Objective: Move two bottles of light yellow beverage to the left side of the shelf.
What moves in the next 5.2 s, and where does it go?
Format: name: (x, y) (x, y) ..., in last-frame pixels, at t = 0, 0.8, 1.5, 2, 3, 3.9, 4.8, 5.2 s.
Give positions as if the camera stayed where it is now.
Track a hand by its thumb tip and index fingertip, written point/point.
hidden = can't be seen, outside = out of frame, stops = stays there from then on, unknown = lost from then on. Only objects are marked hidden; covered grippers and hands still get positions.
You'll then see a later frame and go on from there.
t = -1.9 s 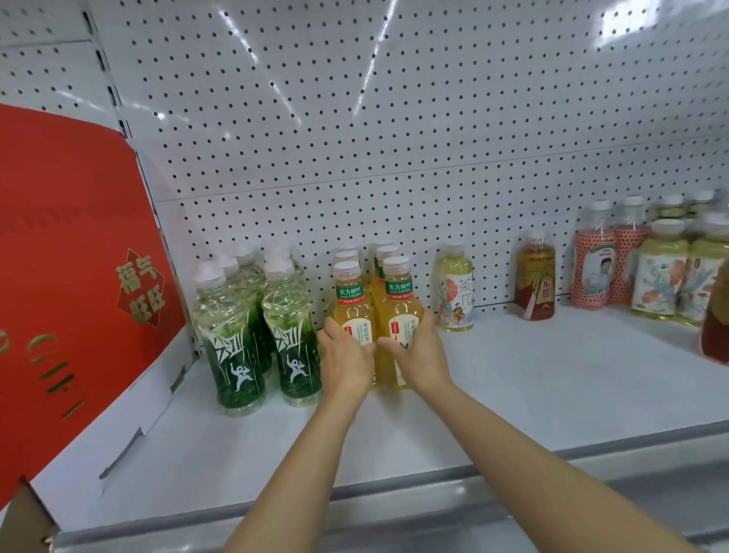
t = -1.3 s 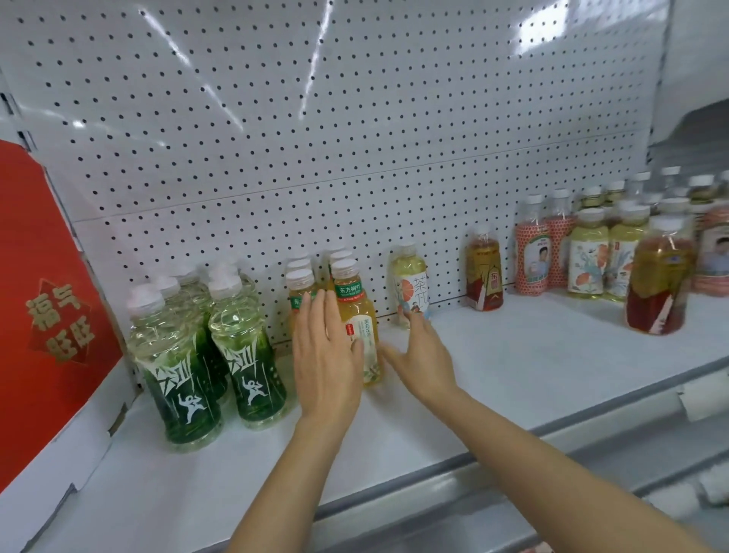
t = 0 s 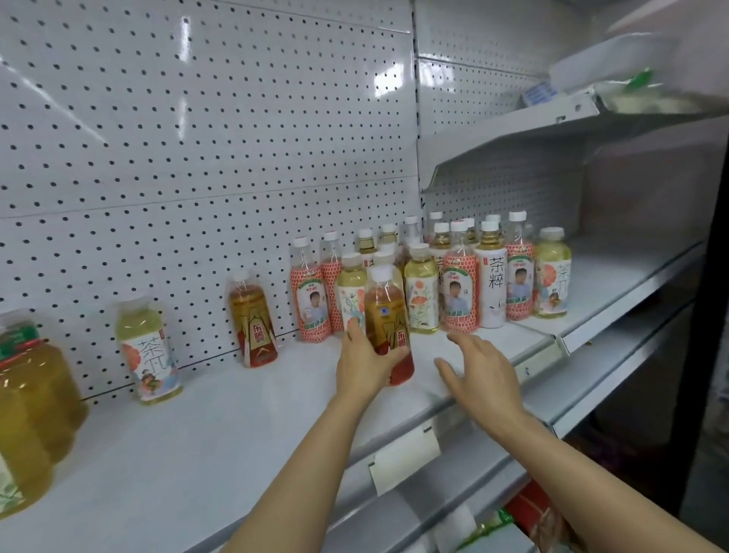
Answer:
brown drink bottle with gold and red label: (390, 327) (286, 331) (281, 327) stops
light yellow tea bottle with grapefruit label: (353, 293) (353, 293) (355, 296) (359, 299) (312, 356) (106, 426) (116, 386) (122, 379)
light yellow tea bottle with grapefruit label: (386, 268) (386, 268) (384, 301) (407, 308) (367, 359) (197, 380) (192, 339) (183, 343)
left hand: (410, 346)/(364, 318) (309, 340)/(279, 324) (360, 278)/(333, 281) (378, 306)/(361, 307) (325, 342)/(314, 338) (125, 418)/(84, 404) (128, 385)/(102, 363) (131, 378)/(106, 356)
right hand: (437, 356)/(449, 330) (401, 316)/(407, 297) (366, 302)/(402, 275) (393, 311)/(410, 285) (378, 320)/(348, 339) (178, 380)/(189, 350) (183, 357)/(194, 329) (176, 358)/(181, 333)

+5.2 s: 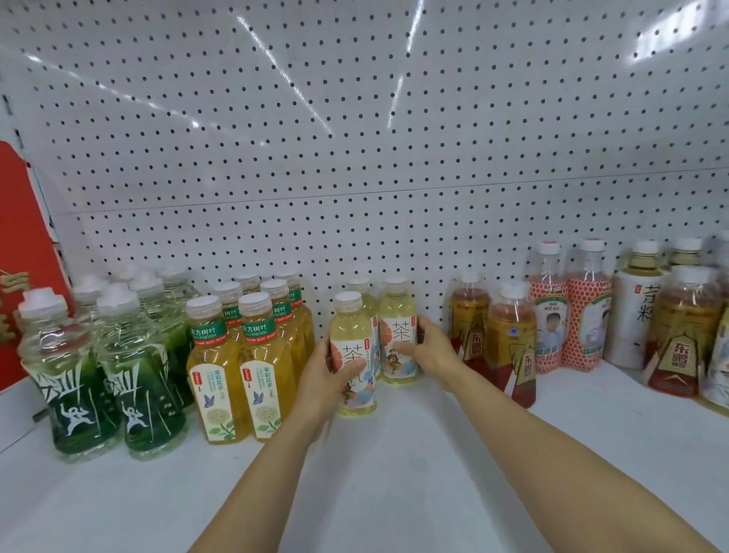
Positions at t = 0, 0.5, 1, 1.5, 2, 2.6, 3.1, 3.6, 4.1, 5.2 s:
light yellow tea bottle with grapefruit label: (719, 359) (719, 359) (719, 359) (719, 359) (719, 359) outside outside (711, 375) (723, 382) (442, 461)
light yellow tea bottle with grapefruit label: outside outside outside outside outside outside outside outside outside (638, 474)
left hand: (363, 358)/(345, 330) (362, 352)/(346, 328) (423, 378)/(374, 326) (687, 408)/(631, 352) outside/(726, 299) outside outside/(711, 325) outside/(717, 341) outside/(707, 374) (495, 464)/(448, 424)
right hand: (393, 346)/(399, 323) (405, 350)/(411, 330) (536, 417)/(543, 393) outside outside outside outside outside outside (592, 508)/(627, 436)

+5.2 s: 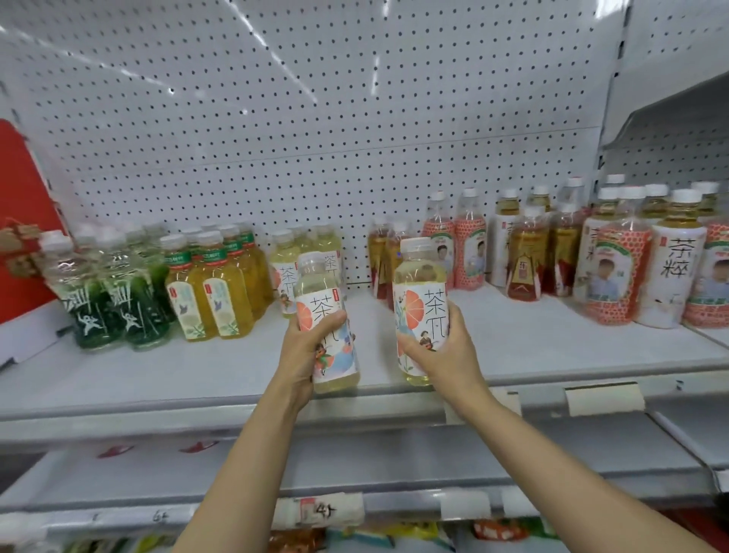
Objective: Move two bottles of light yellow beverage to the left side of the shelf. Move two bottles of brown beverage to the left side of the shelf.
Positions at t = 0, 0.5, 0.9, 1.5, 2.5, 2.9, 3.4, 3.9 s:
light yellow tea bottle with grapefruit label: (326, 325) (277, 316) (278, 293) (286, 289) stops
light yellow tea bottle with grapefruit label: (420, 314) (358, 305) (329, 282) (317, 273) (331, 263) stops
left hand: (346, 316)/(333, 306) (299, 309)/(275, 298) (298, 302)/(282, 282) (303, 301)/(281, 286) (412, 320)/(384, 287) (428, 295)/(386, 274) (418, 279)/(373, 248) (549, 248)/(498, 225)
right hand: (396, 335)/(427, 299) (336, 328)/(372, 295) (312, 305)/(345, 279) (314, 299)/(334, 283) (464, 332)/(472, 311) (510, 320)/(519, 296) (562, 307)/(574, 287) (606, 297)/(613, 282)

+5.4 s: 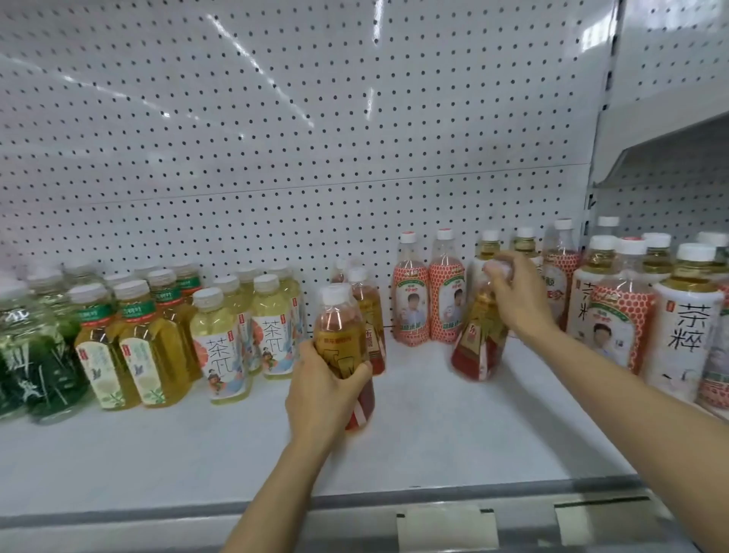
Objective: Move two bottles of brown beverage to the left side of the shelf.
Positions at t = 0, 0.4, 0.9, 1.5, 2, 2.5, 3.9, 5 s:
brown drink bottle with gold and red label: (367, 319) (367, 319) (367, 319) (359, 317) (331, 332) (329, 334) (374, 324) (371, 319)
brown drink bottle with gold and red label: (343, 357) (262, 364) (259, 368) (259, 368) (259, 368) (259, 368) (319, 327) (327, 323)
brown drink bottle with gold and red label: (483, 323) (424, 344) (420, 345) (410, 334) (381, 313) (373, 310) hidden hidden
left hand: (368, 359)/(328, 344) (289, 364)/(243, 356) (318, 350)/(284, 320) (384, 329)/(339, 320) (354, 350)/(304, 334) (353, 352)/(304, 331) (340, 351)/(303, 338) (423, 332)/(390, 302)
right hand: (486, 264)/(496, 255) (414, 283)/(417, 271) (409, 285)/(415, 274) (391, 360)/(416, 328) (364, 330)/(408, 300) (360, 325)/(384, 307) (354, 349)/(387, 322) (462, 354)/(480, 332)

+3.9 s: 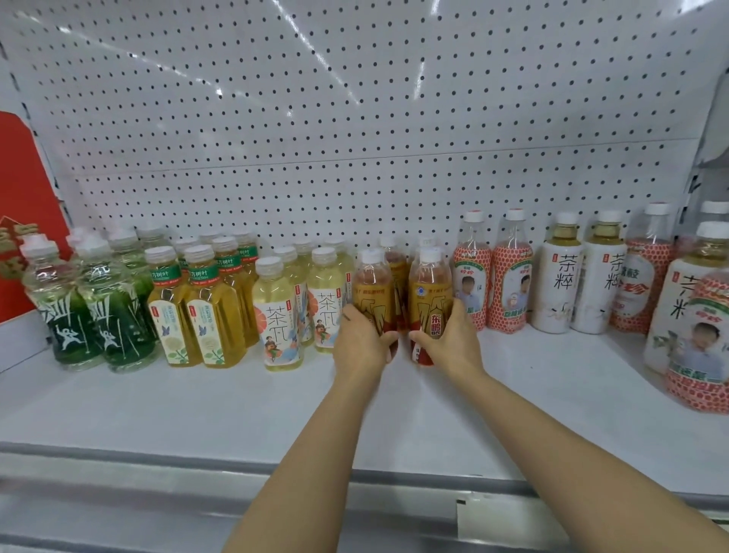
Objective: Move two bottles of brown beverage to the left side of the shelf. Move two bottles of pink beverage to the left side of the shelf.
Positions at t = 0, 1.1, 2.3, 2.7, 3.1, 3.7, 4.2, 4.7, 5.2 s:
pink bottle with portrait label: (704, 340) (704, 340) (708, 321) (617, 294) (522, 305) (489, 298) (479, 288) (482, 289) (486, 291)
pink bottle with portrait label: outside outside outside outside outside (564, 307) (526, 290) stops
left hand: (394, 331)/(356, 314) (489, 318)/(453, 283) outside/(661, 329) (649, 333)/(582, 308) (551, 335)/(500, 315) (513, 352)/(462, 330) (506, 337)/(458, 324) (542, 332)/(471, 330) (697, 316)/(629, 285)
right hand: (408, 329)/(443, 305) (531, 344)/(551, 322) outside outside outside (538, 330)/(576, 313) (507, 310)/(539, 297) (553, 341)/(578, 316) outside

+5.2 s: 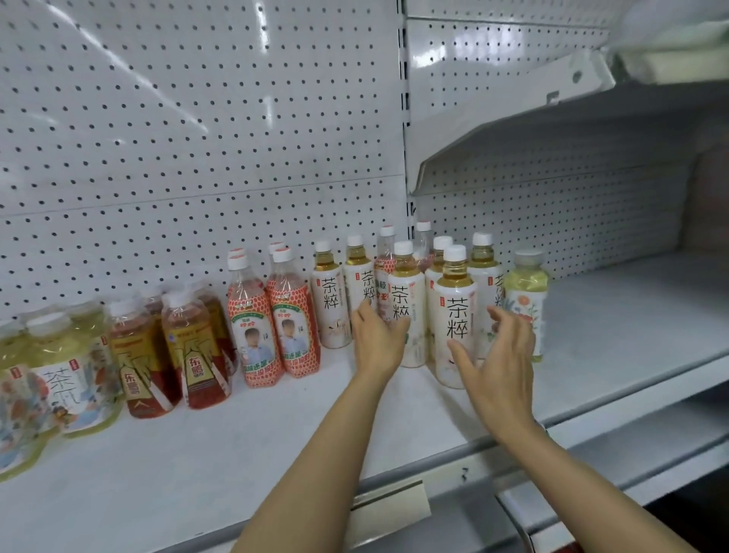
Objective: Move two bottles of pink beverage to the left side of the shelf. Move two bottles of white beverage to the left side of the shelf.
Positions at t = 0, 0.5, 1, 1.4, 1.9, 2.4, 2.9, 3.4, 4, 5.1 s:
white-label tea bottle: (404, 306) (402, 307) (351, 304) (338, 300) (342, 298) (390, 300) stops
white-label tea bottle: (454, 319) (454, 319) (415, 318) (380, 303) (376, 300) (380, 302) (380, 302) (380, 302) (380, 302) hidden
white-label tea bottle: (436, 291) (436, 291) (436, 291) (436, 291) (436, 291) (436, 291) (442, 304) (402, 304) (347, 325) (350, 320)
white-label tea bottle: (486, 294) (486, 294) (486, 294) (486, 294) (486, 294) (486, 294) (486, 294) (498, 297) (445, 317) (408, 315)
left hand: (405, 316)/(367, 298) (423, 316)/(390, 303) (369, 312)/(330, 304) (359, 319)/(316, 306) (362, 315)/(317, 304) (459, 303)/(419, 288) (455, 307)/(418, 300) (423, 307)/(383, 301) (370, 326)/(336, 323) (418, 279)/(399, 250)
right hand: (451, 341)/(489, 310) (436, 345)/(472, 312) (400, 343)/(429, 309) (367, 323)/(392, 304) (373, 327)/(393, 306) (494, 325)/(500, 299) (531, 319)/(566, 291) (473, 255)/(489, 230) (428, 255)/(430, 245) (435, 278)/(452, 252)

